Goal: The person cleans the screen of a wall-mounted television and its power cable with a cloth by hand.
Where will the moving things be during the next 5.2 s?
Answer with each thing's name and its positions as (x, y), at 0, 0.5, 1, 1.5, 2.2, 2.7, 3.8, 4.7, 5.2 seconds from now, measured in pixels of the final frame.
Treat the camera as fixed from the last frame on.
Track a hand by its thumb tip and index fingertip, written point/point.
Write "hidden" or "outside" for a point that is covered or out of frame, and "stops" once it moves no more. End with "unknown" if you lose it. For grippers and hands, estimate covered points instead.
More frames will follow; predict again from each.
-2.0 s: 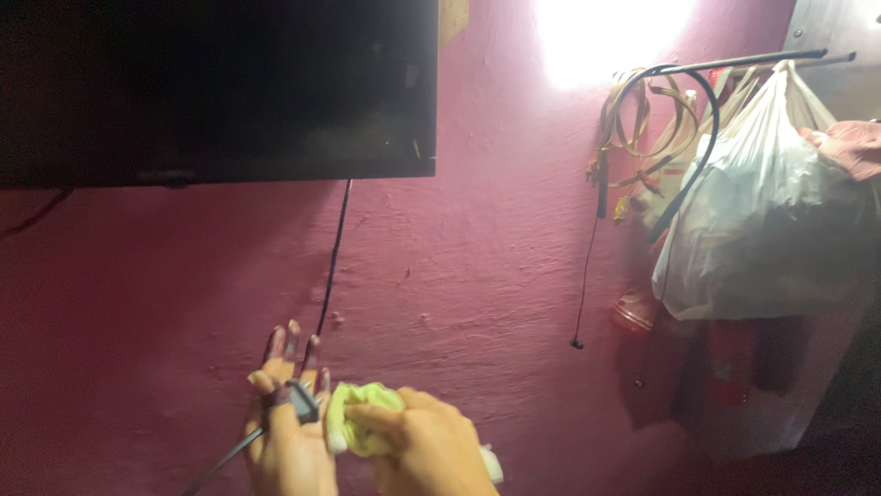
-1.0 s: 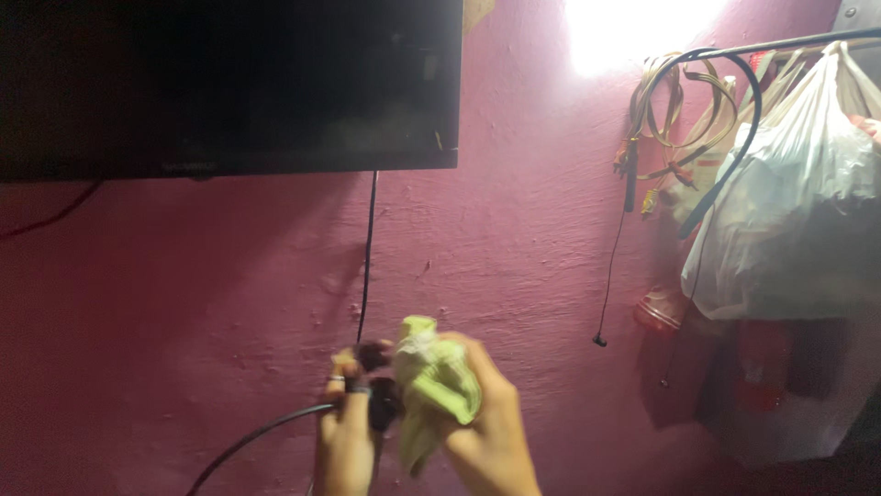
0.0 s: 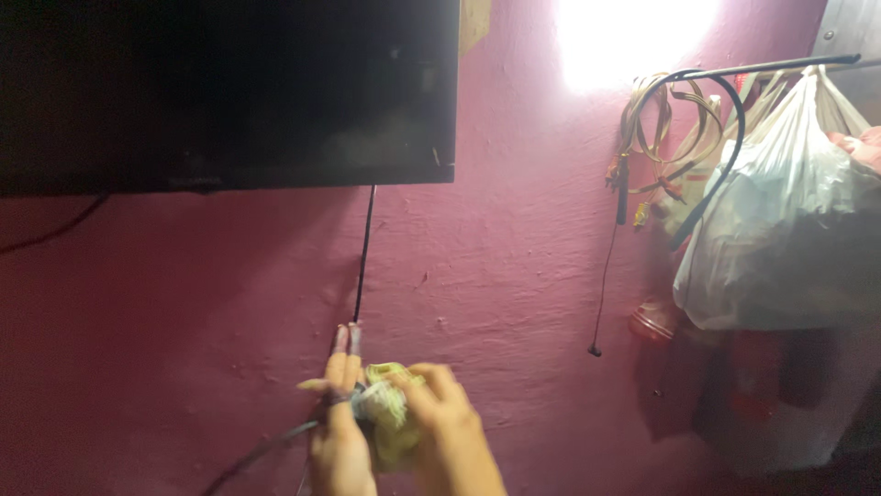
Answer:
light green cloth: (390, 411) (413, 411) (389, 449) (434, 432) (410, 425) (448, 404) (391, 457) (415, 440) (428, 440)
black power cable with plug: (352, 405) (365, 425) (339, 437) (368, 423) (356, 428) (361, 425) (344, 425) (370, 413) (376, 415)
left hand: (329, 381)/(355, 360) (329, 389)/(355, 365) (367, 398)/(403, 371) (333, 396)/(334, 358) (321, 406)/(320, 368) (322, 401)/(325, 360) (330, 392)/(354, 350) (345, 388)/(369, 345) (351, 384)/(379, 349)
right hand: (404, 424)/(387, 370) (376, 447)/(390, 388) (397, 469)/(394, 455) (442, 429)/(433, 395) (406, 431)/(394, 389) (426, 409)/(448, 363) (387, 465)/(377, 410) (399, 454)/(411, 418) (432, 470)/(430, 411)

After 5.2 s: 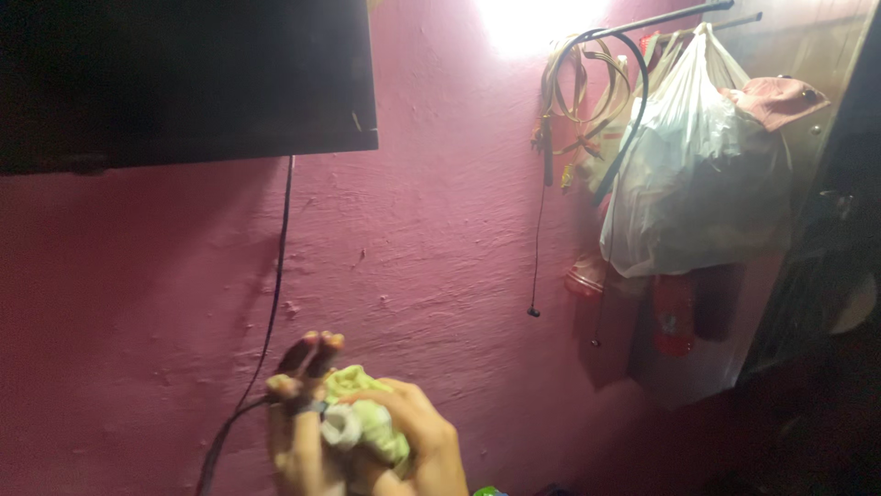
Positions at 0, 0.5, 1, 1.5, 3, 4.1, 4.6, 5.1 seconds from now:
light green cloth: (361, 420) (368, 395) (402, 367) (386, 369) (417, 359) (453, 405) (388, 446) (393, 455)
black power cable with plug: (306, 405) (310, 400) (340, 388) (322, 398) (387, 419) (379, 437) (355, 377) (358, 373)
left hand: (273, 378)/(304, 338) (282, 386)/(315, 341) (334, 367)/(347, 331) (321, 376)/(322, 331) (339, 394)/(353, 342) (347, 393)/(365, 342) (324, 393)/(382, 349) (334, 392)/(377, 349)
right hand: (367, 448)/(360, 391) (363, 415)/(362, 370) (384, 376)/(389, 335) (375, 375)/(374, 334) (414, 373)/(410, 334) (468, 416)/(448, 364) (376, 482)/(367, 432) (391, 477)/(372, 438)

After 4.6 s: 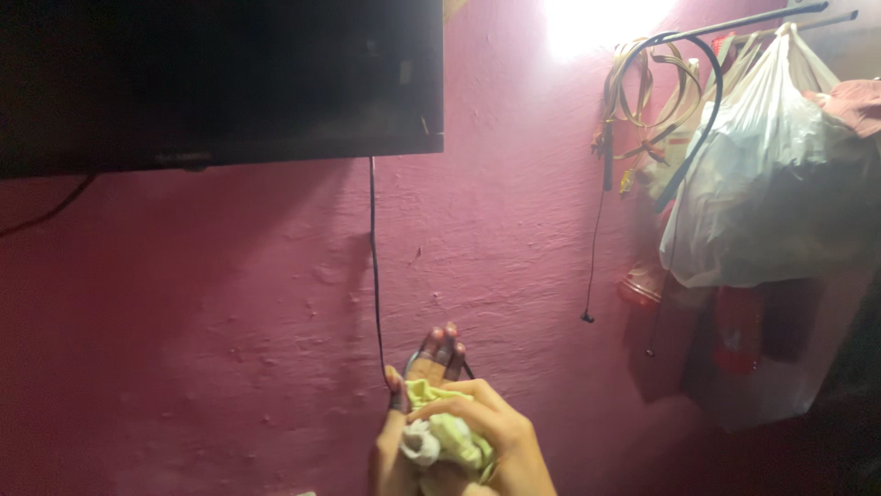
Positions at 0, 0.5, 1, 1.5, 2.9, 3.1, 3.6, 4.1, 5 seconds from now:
light green cloth: (443, 434) (448, 443) (435, 416) (468, 394) (405, 249) (384, 232) (280, 286) (303, 171) (281, 185)
black power cable with plug: (410, 364) (412, 361) (404, 356) (421, 368) (399, 354) (370, 402) (362, 256) (324, 254) (304, 344)
left hand: (380, 377)/(437, 340) (389, 377)/(430, 339) (388, 364)/(428, 324) (388, 352)/(405, 306) (356, 236)/(378, 228) (357, 230)/(381, 223) (276, 304)/(314, 285) (283, 195)/(304, 172) (254, 178)/(274, 146)
right hand: (431, 467)/(424, 418) (445, 464)/(429, 424) (424, 445)/(425, 382) (454, 436)/(466, 361) (402, 282)/(405, 224) (369, 262)/(386, 220) (251, 334)/(277, 281) (307, 188)/(320, 153) (256, 209)/(274, 182)

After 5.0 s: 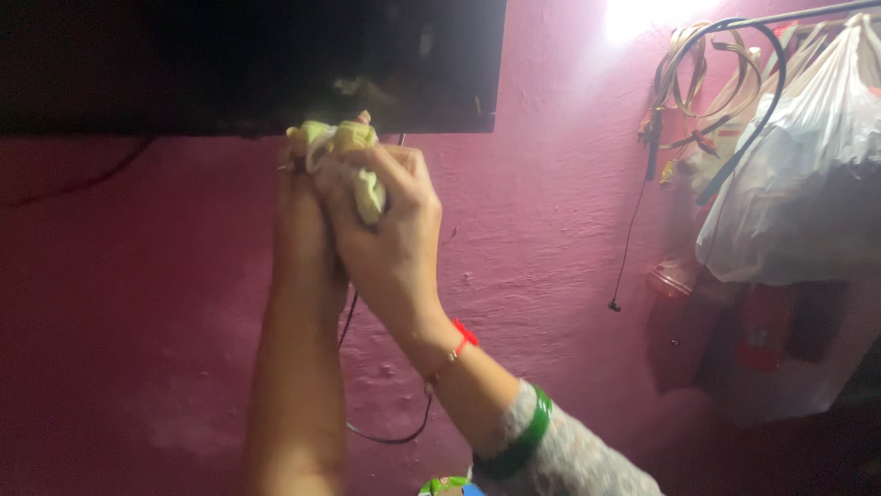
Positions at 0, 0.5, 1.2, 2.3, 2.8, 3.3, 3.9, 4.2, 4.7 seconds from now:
light green cloth: (344, 158) (332, 154) (437, 157) (376, 305) (410, 330) (405, 330) (465, 245) (474, 233) (401, 313)
black power cable with plug: (348, 317) (346, 332) (362, 217) (321, 160) (498, 142) outside (507, 126) (528, 183) (419, 220)
left hand: (312, 151)/(328, 121) (274, 133)/(316, 100) (359, 187)/(365, 201) (269, 113)/(320, 133) (407, 174)/(424, 211) (298, 124)/(341, 163) (389, 202)/(407, 201) (397, 254)/(413, 260) (417, 182)/(439, 203)
right hand: (320, 181)/(338, 155) (307, 178)/(323, 159) (482, 112)/(464, 106) (354, 317)/(348, 269) (393, 327)/(385, 294) (387, 344)/(383, 305) (479, 230)/(494, 201) (481, 193)/(502, 159) (391, 265)/(391, 232)

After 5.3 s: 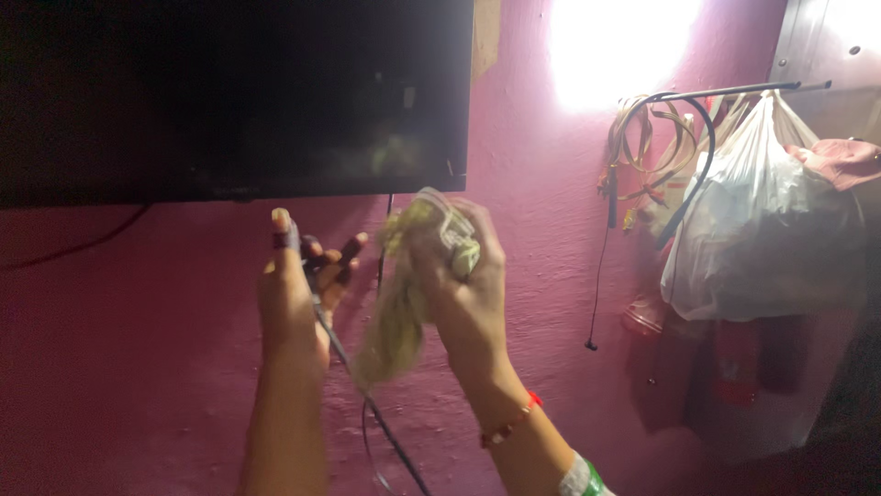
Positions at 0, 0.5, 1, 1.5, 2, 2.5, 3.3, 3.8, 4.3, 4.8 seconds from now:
light green cloth: (413, 269) (346, 273) (361, 257) (391, 236) (377, 252) (347, 288) (373, 289) (351, 327) (332, 326) (375, 284)
black power cable with plug: (314, 282) (360, 375) (370, 360) (365, 300) (369, 325) (367, 386) (329, 273) (280, 278) (266, 278) (288, 275)
left hand: (272, 217)/(313, 249) (283, 198)/(348, 197) (298, 200)/(358, 198) (329, 202)/(380, 217) (317, 214)/(370, 210) (283, 207)/(338, 206) (276, 207)/(336, 205) (220, 212)/(270, 204) (223, 209)/(262, 202) (232, 214)/(292, 209)
right hand: (402, 249)/(410, 220) (323, 272)/(332, 244) (346, 255)/(348, 228) (371, 228)/(376, 209) (363, 247)/(363, 228) (335, 279)/(338, 256) (357, 279)/(365, 258) (355, 306)/(344, 280) (342, 332)/(326, 301) (368, 296)/(350, 248)

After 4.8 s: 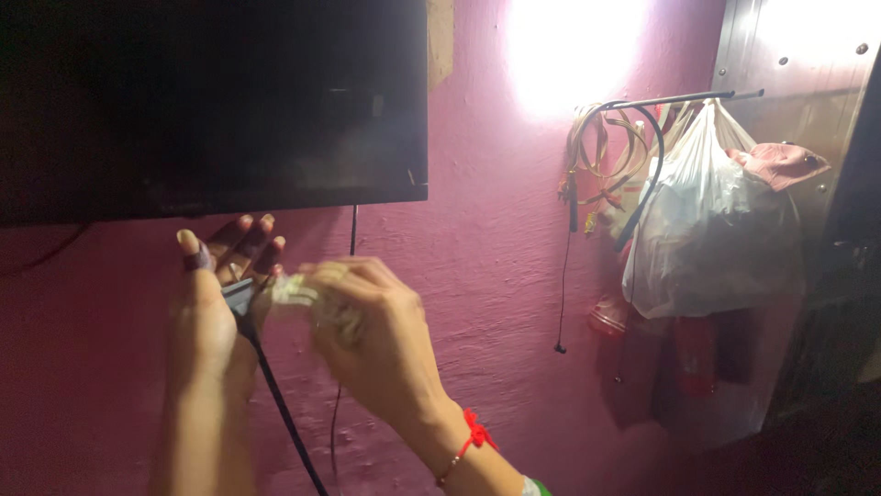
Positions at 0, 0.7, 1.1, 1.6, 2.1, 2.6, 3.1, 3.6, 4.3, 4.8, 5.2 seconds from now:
light green cloth: (324, 306) (304, 291) (319, 320) (358, 314) (368, 261) (290, 294) (338, 295) (346, 295) (341, 289) (351, 269) (368, 271)
black power cable with plug: (241, 299) (277, 316) (277, 299) (310, 297) (250, 273) (259, 251) (429, 395) (382, 463) (326, 317) (332, 307) (371, 334)
left hand: (177, 240)/(245, 232) (189, 235)/(301, 206) (236, 225)/(303, 211) (354, 280)/(363, 253) (276, 255)/(274, 245) (215, 209)/(261, 223) (272, 232)/(315, 246) (295, 236)/(335, 234) (293, 225)/(334, 222) (307, 215)/(349, 214) (315, 214)/(375, 214)
right hand: (317, 318)/(296, 271) (281, 302)/(303, 251) (295, 306)/(291, 281) (349, 286)/(344, 279) (406, 245)/(389, 234) (284, 308)/(291, 269) (324, 306)/(334, 270) (336, 313)/(338, 269) (343, 297)/(335, 266) (342, 272)/(340, 252) (353, 282)/(357, 254)

